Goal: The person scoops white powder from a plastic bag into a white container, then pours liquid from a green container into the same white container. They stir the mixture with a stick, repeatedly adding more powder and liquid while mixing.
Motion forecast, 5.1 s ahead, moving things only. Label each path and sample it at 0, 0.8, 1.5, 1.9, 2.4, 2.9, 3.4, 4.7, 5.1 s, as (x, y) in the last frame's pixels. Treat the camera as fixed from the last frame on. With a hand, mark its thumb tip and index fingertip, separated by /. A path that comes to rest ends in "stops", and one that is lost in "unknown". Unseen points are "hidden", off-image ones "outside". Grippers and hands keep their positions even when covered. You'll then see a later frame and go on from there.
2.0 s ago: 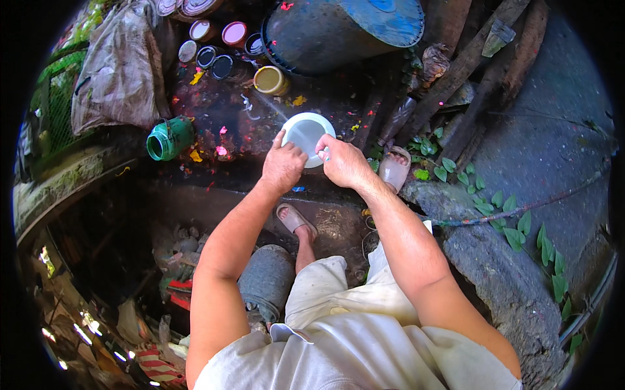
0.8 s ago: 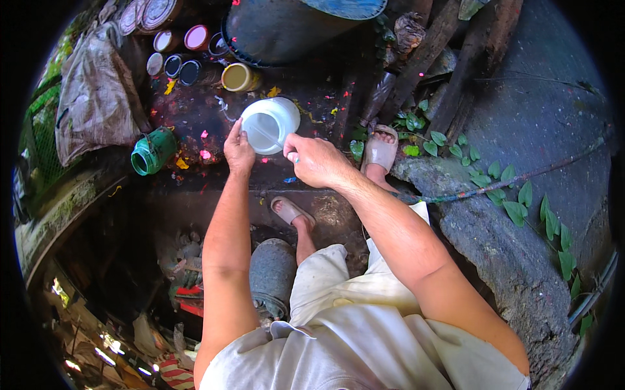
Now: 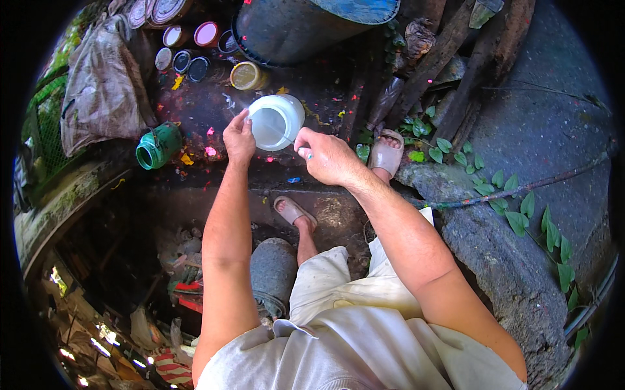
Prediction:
white plastic jar: (275, 121) (275, 118) (276, 117) (260, 125) (268, 123) (270, 120) (267, 126) (161, 134) (242, 127)
green water hose: (307, 154) (311, 151) (293, 155) (284, 170) (288, 164) (299, 154) (296, 159) (314, 145) (292, 174)
left hand: (248, 121)/(248, 110) (257, 133)/(247, 124) (263, 139)/(261, 136) (267, 137)/(258, 141) (250, 113)/(259, 117) (279, 116)/(274, 120) (285, 134)/(274, 135) (167, 150)/(174, 128) (252, 140)/(247, 136)
right hand: (303, 151)/(301, 148) (305, 150)/(303, 144) (288, 153)/(287, 146) (283, 173)/(287, 162) (288, 169)/(293, 161) (301, 160)/(310, 154) (300, 163)/(308, 155) (309, 144)/(312, 137) (292, 173)/(286, 168)

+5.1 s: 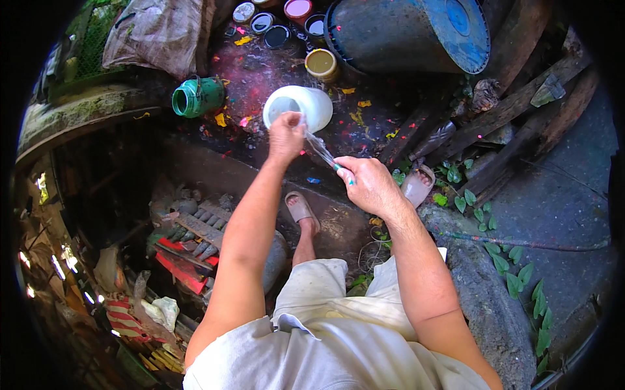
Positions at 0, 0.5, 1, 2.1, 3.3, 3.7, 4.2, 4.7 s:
white plastic jar: (298, 109) (317, 118) (330, 112) (336, 112) (338, 141) (261, 130) (167, 137) (156, 217)
green water hose: (342, 172) (352, 168) (356, 156) (358, 160) (398, 142) (380, 146) (341, 179) (317, 235)
left hand: (303, 125)/(299, 120) (346, 124)/(332, 131) (335, 148)/(335, 145) (330, 148)/(333, 145) (285, 105)/(297, 105) (256, 118)/(279, 97) (148, 174)/(154, 153) (146, 253)/(147, 241)
right hand: (343, 171)/(337, 165) (353, 169)/(353, 170) (357, 158)/(358, 151) (360, 160)/(360, 156) (397, 140)/(398, 144) (381, 148)/(383, 135) (334, 182)/(336, 177) (323, 241)/(324, 236)

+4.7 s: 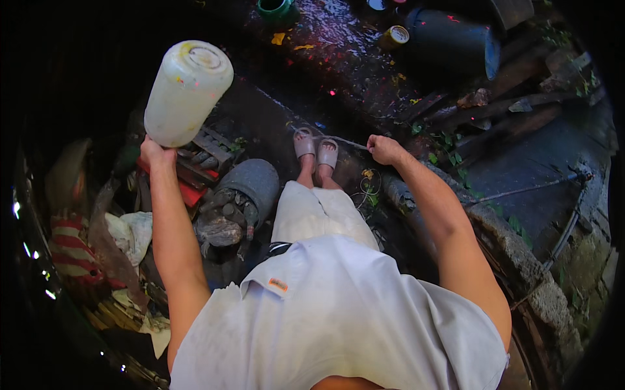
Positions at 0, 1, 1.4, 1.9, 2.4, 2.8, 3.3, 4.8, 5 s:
white plastic jar: (187, 93) (254, 94) (350, 54) (369, 70) (366, 85) (377, 43) (365, 8) (357, 30) (356, 27)
green water hose: (363, 148) (362, 137) (392, 101) (411, 109) (424, 101) (441, 81) (461, 76) (406, 72) (404, 72)
left hand: (151, 134)/(156, 121) (263, 90)/(256, 93) (352, 81)/(359, 74) (362, 98)/(362, 94) (335, 53)/(335, 57) (333, 35)/(356, 39) outside (356, 46)/(359, 38) (337, 46)/(338, 34)
right hand: (370, 153)/(369, 150) (366, 142)/(363, 141) (394, 106)/(388, 103) (411, 119)/(409, 107) (426, 106)/(424, 98) (442, 89)/(439, 84) (456, 84)/(459, 68) (407, 83)/(406, 67) (405, 82)/(403, 67)

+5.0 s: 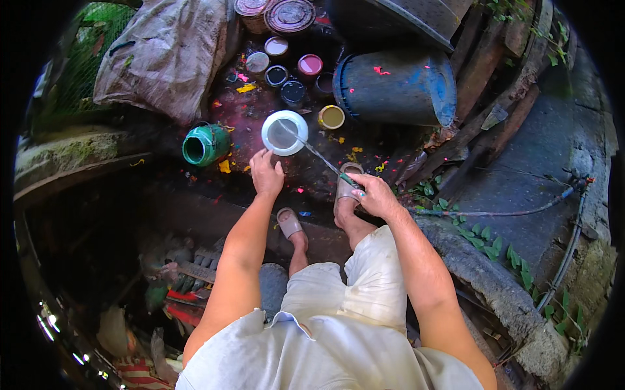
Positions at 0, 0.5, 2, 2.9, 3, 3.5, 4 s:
white plastic jar: (285, 133) (285, 133) (285, 133) (285, 133) (285, 130) (341, 152) (369, 143)
green water hose: (350, 180) (344, 175) (346, 170) (344, 169) (340, 169) (365, 167) (387, 170)
left hand: (277, 164)/(271, 151) (252, 178)/(252, 178) (202, 286)/(201, 283) (284, 141)/(263, 145) (283, 141)/(270, 138) (329, 163)/(317, 145) (361, 154)/(344, 138)
right hand: (354, 193)/(347, 174) (351, 189)/(344, 172) (349, 181)/(347, 167) (347, 179)/(346, 168) (344, 179)/(343, 168) (366, 175)/(365, 170) (387, 178)/(387, 175)

